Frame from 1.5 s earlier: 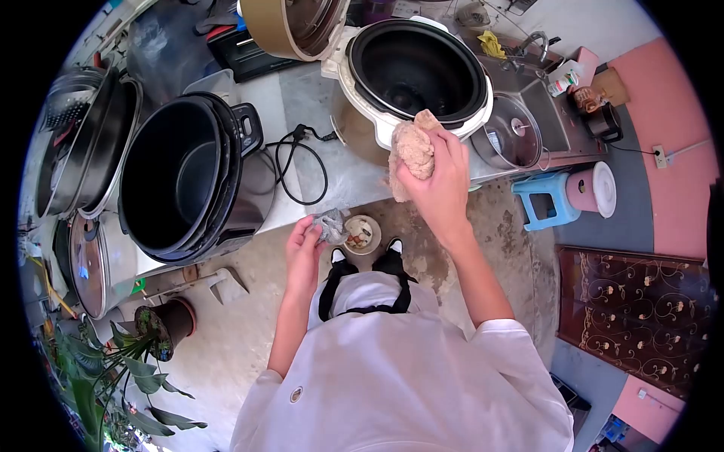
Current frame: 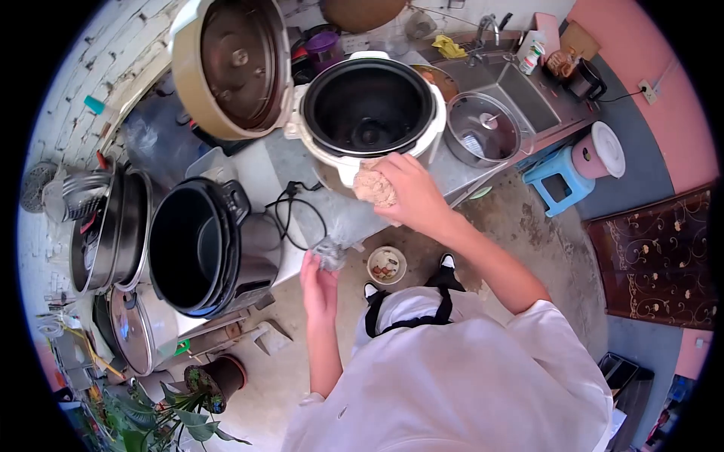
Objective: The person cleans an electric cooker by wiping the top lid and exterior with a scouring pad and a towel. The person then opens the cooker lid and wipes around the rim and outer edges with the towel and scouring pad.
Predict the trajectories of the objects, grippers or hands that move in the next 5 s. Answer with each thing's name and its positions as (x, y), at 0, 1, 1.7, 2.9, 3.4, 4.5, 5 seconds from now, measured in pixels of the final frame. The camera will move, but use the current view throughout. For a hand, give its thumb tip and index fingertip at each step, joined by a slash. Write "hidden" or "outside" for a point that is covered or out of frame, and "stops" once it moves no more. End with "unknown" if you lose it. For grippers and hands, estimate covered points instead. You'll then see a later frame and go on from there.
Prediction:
beige towel: (374, 186) (528, 151) (529, 142) stops
gray mesh scouring pad: (328, 254) (455, 203) (482, 136) (451, 121) (450, 128) (451, 108) (446, 97)
left hand: (314, 257)/(314, 246) (447, 207)/(435, 203) (484, 153)/(460, 135) (361, 149)/(367, 152) stops
right hand: (379, 204)/(378, 173) (534, 132)/(537, 126) (487, 140)/(476, 126) (446, 131)/(439, 118) (448, 141)/(440, 127) (443, 106)/(439, 97) (439, 101)/(436, 92)

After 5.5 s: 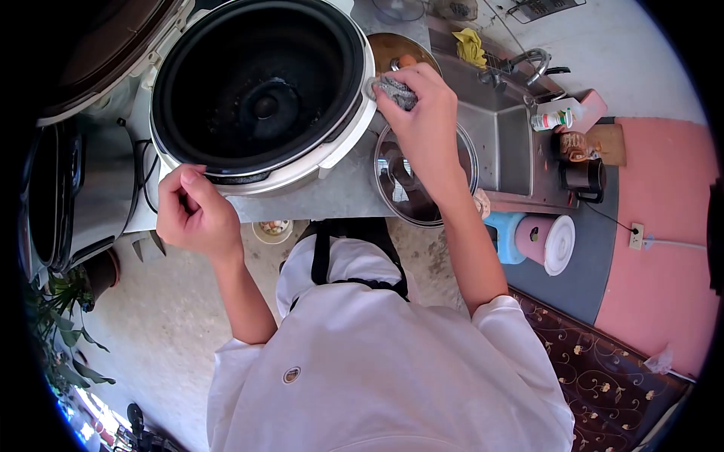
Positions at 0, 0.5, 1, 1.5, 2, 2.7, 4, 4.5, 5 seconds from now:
beige towel: (482, 203) (482, 203) (482, 203) (482, 203) (482, 203) (479, 207) (400, 110) (351, 182) (261, 236)
gray mesh scouring pad: (394, 92) (392, 93) (361, 160) (397, 78) (450, 204) (467, 218) (320, 284) (311, 268) (249, 309)
left hand: (183, 167)/(198, 166) (184, 167)/(198, 164) (183, 165)/(197, 162) (182, 169)/(196, 166) (440, 223)/(448, 184) (449, 231)/(454, 213) (310, 298)/(289, 297) (298, 279)/(281, 273) (241, 326)/(228, 324)
right hand: (379, 93)/(385, 79) (379, 98)/(387, 82) (350, 165)/(353, 144) (385, 78)/(392, 65) (470, 194)/(452, 174) (479, 197)/(487, 191) (398, 113)/(385, 82) (351, 188)/(339, 163) (287, 248)/(258, 252)

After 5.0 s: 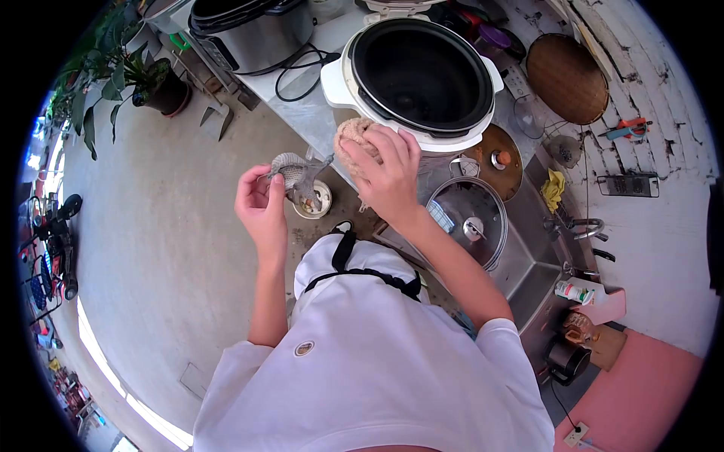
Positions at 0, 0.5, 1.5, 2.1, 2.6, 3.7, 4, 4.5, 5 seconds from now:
beige towel: (354, 141) (321, 113) (353, 216) (383, 194) stops
gray mesh scouring pad: (294, 173) (257, 176) (246, 138) (332, 206) (358, 152) (349, 112) (375, 140) (345, 118) (316, 107)
left hand: (276, 175)/(270, 166) (243, 178)/(235, 171) (225, 136)/(221, 126) (321, 200)/(318, 184) (295, 120)/(309, 113) (331, 88)/(331, 75) (331, 88)/(330, 73) (331, 89)/(331, 76) (311, 84)/(334, 73)
right hand: (356, 166)/(346, 143) (311, 134)/(300, 120) (354, 227)/(344, 212) (353, 214)/(355, 193) (350, 140)/(360, 140) (349, 100)/(360, 107) (375, 130)/(382, 137) (348, 110)/(354, 115) (320, 96)/(326, 104)

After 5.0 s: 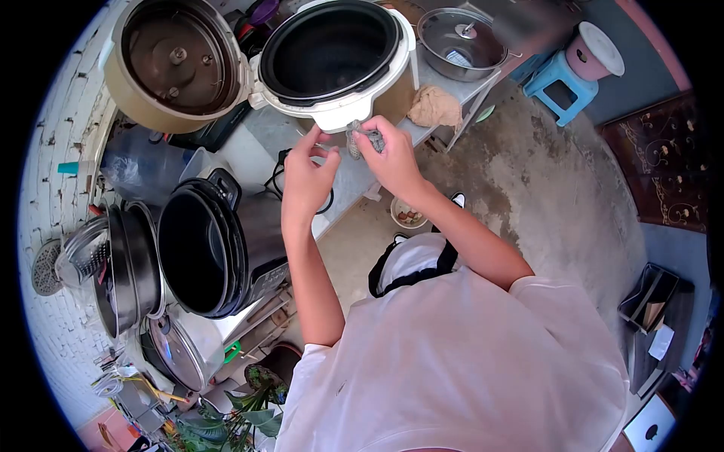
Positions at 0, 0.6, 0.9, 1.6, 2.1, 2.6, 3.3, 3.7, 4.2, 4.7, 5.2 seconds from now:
beige towel: (434, 107) (434, 107) (434, 107) (423, 109) (330, 162) (383, 120) (397, 115) (431, 87) stops
gray mesh scouring pad: (365, 139) (348, 144) (401, 132) (368, 185) (342, 228) (361, 225) (376, 208) (429, 196) (501, 82) outside outside
left hand: (335, 148)/(321, 131) (321, 207)/(320, 185) (324, 204)/(326, 181) (360, 176)/(361, 165) (332, 223)/(330, 214) (354, 216)/(353, 210) (372, 200)/(368, 195) (420, 192)/(414, 187) (501, 90)/(488, 70) (426, 17)/outside (385, 13)/(372, 8)
right hand: (355, 134)/(363, 130) (338, 140)/(348, 135) (391, 123)/(404, 120) (423, 118)/(427, 92) (335, 138)/(330, 142) (377, 105)/(391, 93) (399, 117)/(402, 93) (432, 107)/(435, 73) (512, 75)/(482, 76) outside outside

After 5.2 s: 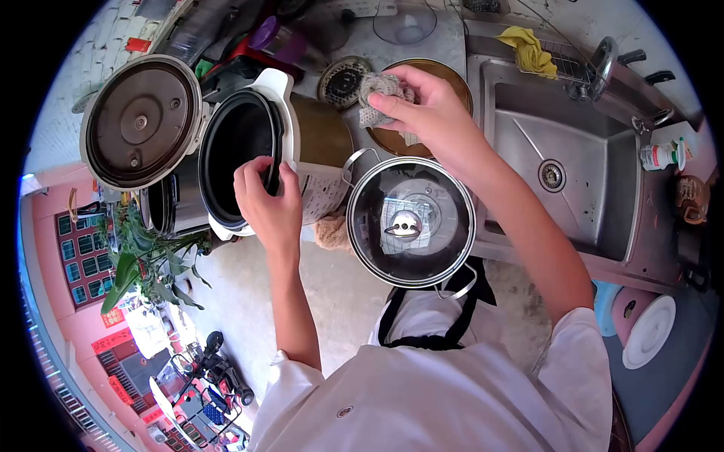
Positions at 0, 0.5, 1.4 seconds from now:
gray mesh scouring pad: (384, 99) (308, 70) (300, 117)
left hand: (289, 165)/(269, 158) (267, 163)/(266, 168) (268, 161)/(266, 164)
right hand: (371, 94)/(368, 81) (300, 70)/(311, 61) (300, 122)/(306, 113)

